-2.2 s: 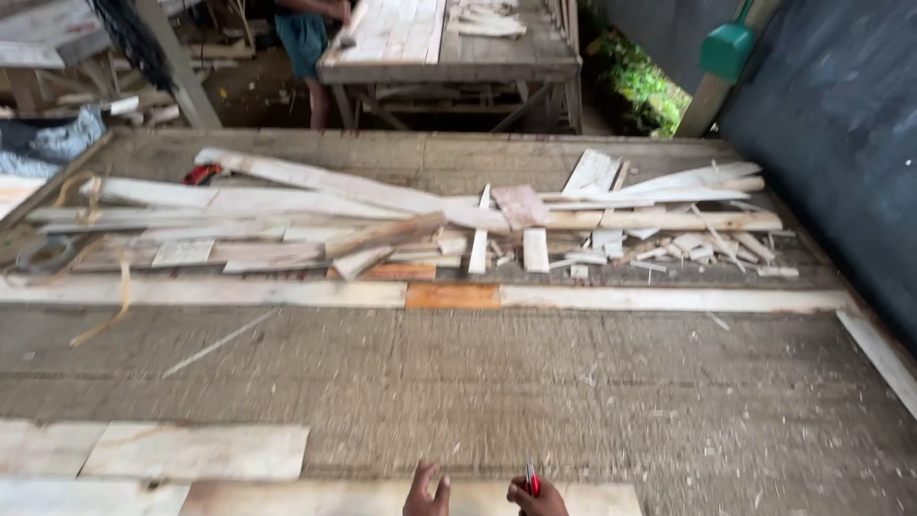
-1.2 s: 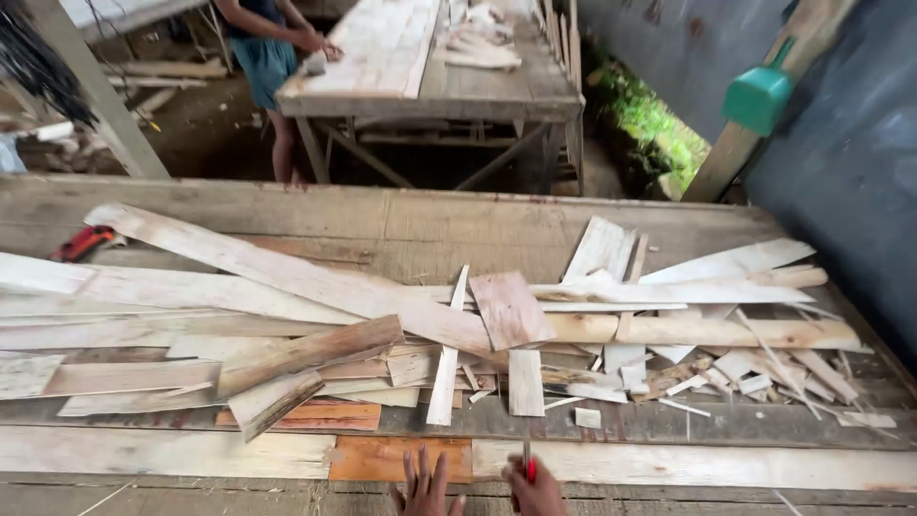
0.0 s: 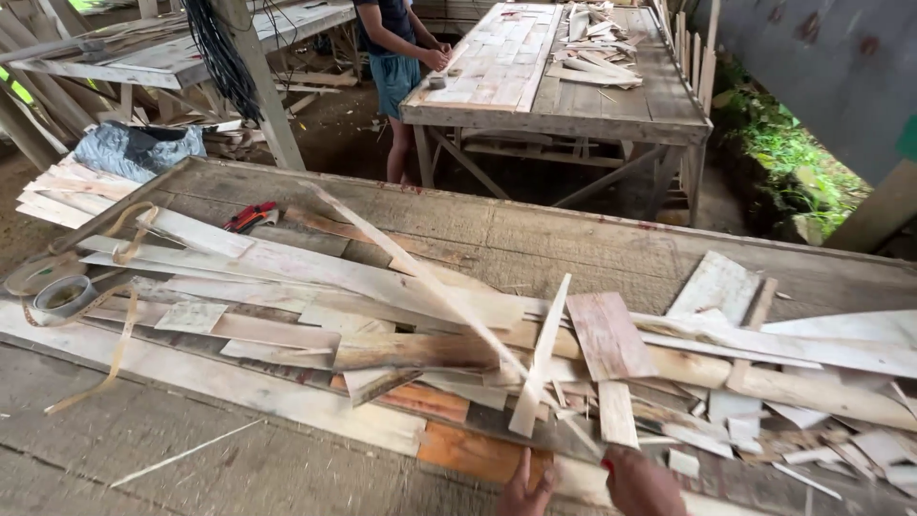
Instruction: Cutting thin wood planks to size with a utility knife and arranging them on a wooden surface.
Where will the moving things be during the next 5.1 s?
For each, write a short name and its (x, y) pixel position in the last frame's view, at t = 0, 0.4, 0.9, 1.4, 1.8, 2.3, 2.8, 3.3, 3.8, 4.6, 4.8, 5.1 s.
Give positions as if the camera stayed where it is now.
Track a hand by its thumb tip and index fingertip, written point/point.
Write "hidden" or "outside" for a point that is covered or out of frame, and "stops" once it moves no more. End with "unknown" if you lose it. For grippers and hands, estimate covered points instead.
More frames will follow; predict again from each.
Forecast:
red utility knife: (608, 464) outside outside outside outside outside outside outside outside outside outside outside
long pale wood plank: (456, 305) (443, 429) (430, 471) (433, 492) (438, 507) outside outside outside outside outside outside outside
left hand: (550, 467)/(527, 450) outside outside outside outside outside outside outside outside outside outside outside
right hand: (610, 472)/(611, 469) outside outside outside outside outside outside outside outside outside outside outside

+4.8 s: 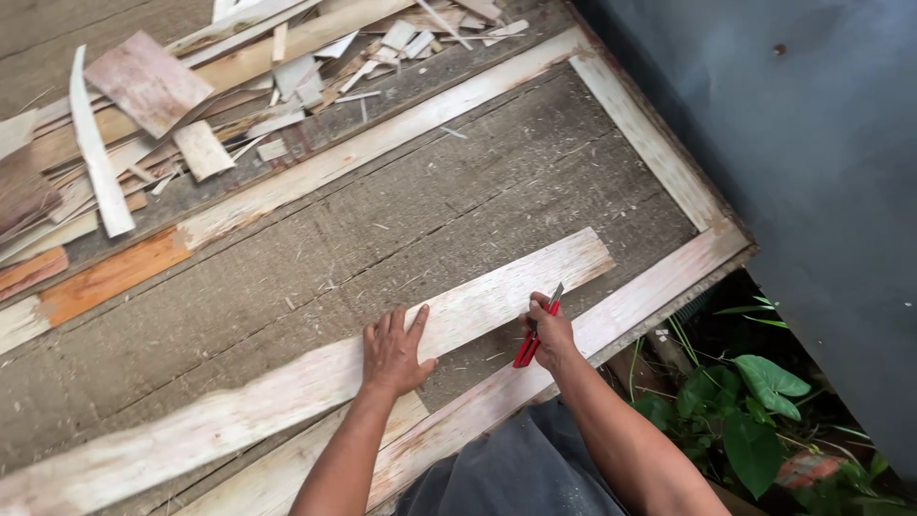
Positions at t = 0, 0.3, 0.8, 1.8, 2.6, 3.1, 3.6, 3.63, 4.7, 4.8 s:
red utility knife: (536, 333) (593, 311) (650, 289) (652, 261) (632, 268) (478, 356) (456, 373) stops
long pale wood plank: (322, 378) (414, 359) (506, 334) (511, 334) (450, 369) (416, 387) (402, 400) stops
left hand: (433, 361)/(425, 306) (507, 344)/(495, 291) (562, 330)/(545, 283) (567, 329)/(544, 289) (467, 351)/(453, 324) (400, 391)/(387, 368) (398, 406)/(390, 382) (399, 407)/(391, 382) (394, 386)/(392, 381) (395, 385)/(393, 381)
right hand: (531, 303)/(534, 296) (590, 283)/(592, 277) (638, 271)/(637, 260) (645, 271)/(643, 250) (622, 281)/(626, 257) (474, 367)/(466, 333) (460, 388)/(451, 352) stops

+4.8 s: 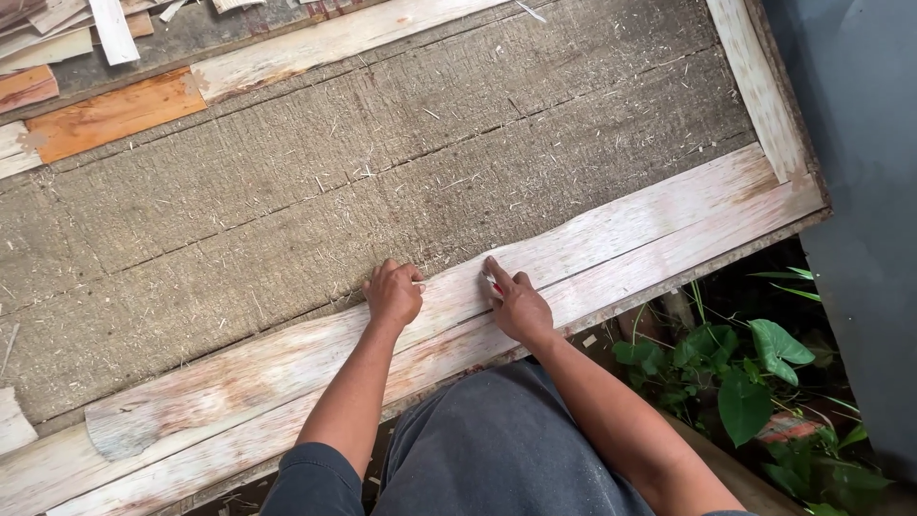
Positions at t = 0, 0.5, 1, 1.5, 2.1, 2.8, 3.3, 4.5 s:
red utility knife: (496, 288) (497, 288) (473, 332) (468, 333) (467, 334) (465, 326) (468, 337) (473, 339)
long pale wood plank: (434, 301) (440, 296) (448, 295) (443, 298) (444, 294) (451, 288) (449, 291) (419, 283)
left hand: (422, 288)/(420, 283) (447, 310)/(438, 274) (456, 322)/(442, 275) (452, 319)/(441, 273) (451, 323)/(440, 275) (452, 321)/(440, 274) (452, 323)/(440, 275) (438, 309)/(427, 255)
right hand: (494, 303)/(491, 261) (495, 294)/(494, 262) (470, 339)/(479, 339) (467, 340)/(475, 343) (463, 341)/(473, 349) (464, 340)/(473, 344) (463, 346)/(473, 353) (461, 345)/(468, 352)

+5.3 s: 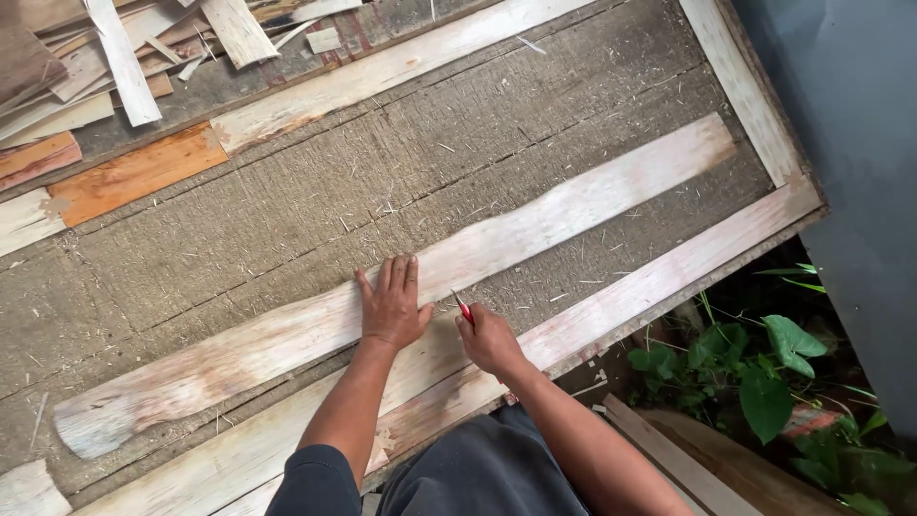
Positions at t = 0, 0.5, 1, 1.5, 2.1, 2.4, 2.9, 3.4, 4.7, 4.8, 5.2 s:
red utility knife: (466, 311) (434, 291) (412, 259) (410, 251) (428, 288) (438, 308) (412, 250) (411, 248) stops
long pale wood plank: (408, 281) (395, 266) (386, 264) (388, 262) (389, 265) (392, 267) (387, 264) stops
left hand: (428, 306)/(412, 257) (402, 280)/(392, 246) (399, 279)/(391, 242) (401, 282)/(392, 244) (401, 277)/(390, 242) (402, 278)/(391, 243) (402, 279)/(390, 241) (399, 282)/(391, 241) (404, 278)/(391, 243) (404, 278)/(391, 243) (396, 282)/(390, 240)
right hand: (458, 318)/(466, 325) (430, 305)/(438, 304) (409, 271)/(416, 277) (407, 269)/(418, 275) (426, 313)/(434, 318) (441, 328)/(446, 332) (409, 267)/(419, 272) (411, 267)/(421, 270) (405, 267)/(414, 272) stops

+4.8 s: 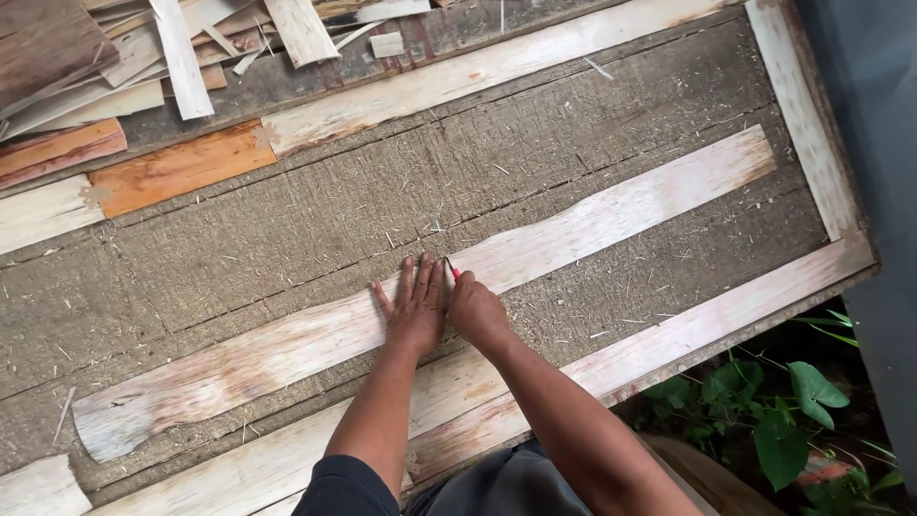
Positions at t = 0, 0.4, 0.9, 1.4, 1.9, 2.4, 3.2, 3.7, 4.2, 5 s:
red utility knife: (454, 272) (453, 269) (453, 273) (458, 287) (479, 340) (517, 345) (495, 357) (504, 347) (506, 360) (520, 382)
long pale wood plank: (434, 287) (434, 284) (433, 285) (437, 287) (438, 289) (437, 289) (473, 296) (484, 298) (478, 312) (584, 229)
pale plank offcut with grey tip: hidden hidden hidden hidden hidden hidden hidden hidden (204, 376) (250, 327)
left hand: (449, 304)/(439, 265) (441, 307)/(438, 263) (446, 303)/(438, 262) (445, 302)/(437, 261) (446, 301)/(436, 261) (444, 306)/(437, 258) (471, 298)/(459, 265) (452, 336)/(479, 348) (454, 328)/(447, 318) (453, 325)/(452, 320)
right hand: (451, 292)/(459, 296) (450, 295)/(455, 300) (450, 292)/(457, 295) (455, 309)/(463, 311) (477, 361)/(478, 363) (503, 322)/(508, 328) (495, 301)/(494, 296) (499, 296)/(508, 301) (492, 300)/(504, 304) (489, 357)/(502, 356)

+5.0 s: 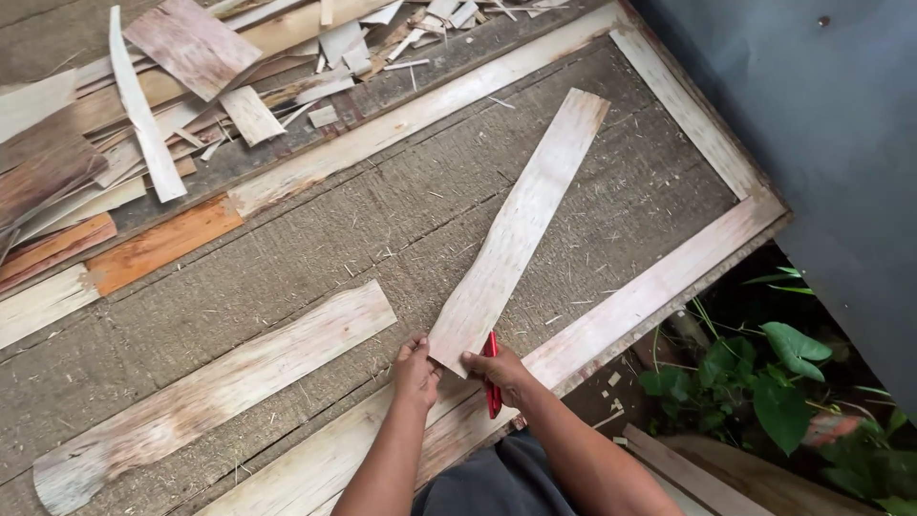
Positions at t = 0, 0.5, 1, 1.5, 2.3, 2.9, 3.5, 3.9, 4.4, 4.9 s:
red utility knife: (493, 376) (512, 363) (547, 381) (551, 382) (549, 378) stops
long pale wood plank: (519, 229) (530, 231) (603, 264) (615, 274) (613, 271) stops
left hand: (426, 338)/(425, 335) (450, 348)/(443, 334) (483, 348)/(479, 333) (487, 346)/(486, 332) (484, 346)/(488, 333) (480, 339)/(482, 326) (480, 343)/(482, 329) (462, 344)/(467, 334) (464, 350)/(466, 339) (470, 355)/(465, 334)
right hand: (460, 357)/(473, 356) (492, 339)/(504, 334) (531, 355)/(541, 353) (534, 362)/(542, 357) (530, 360)/(539, 357) stops

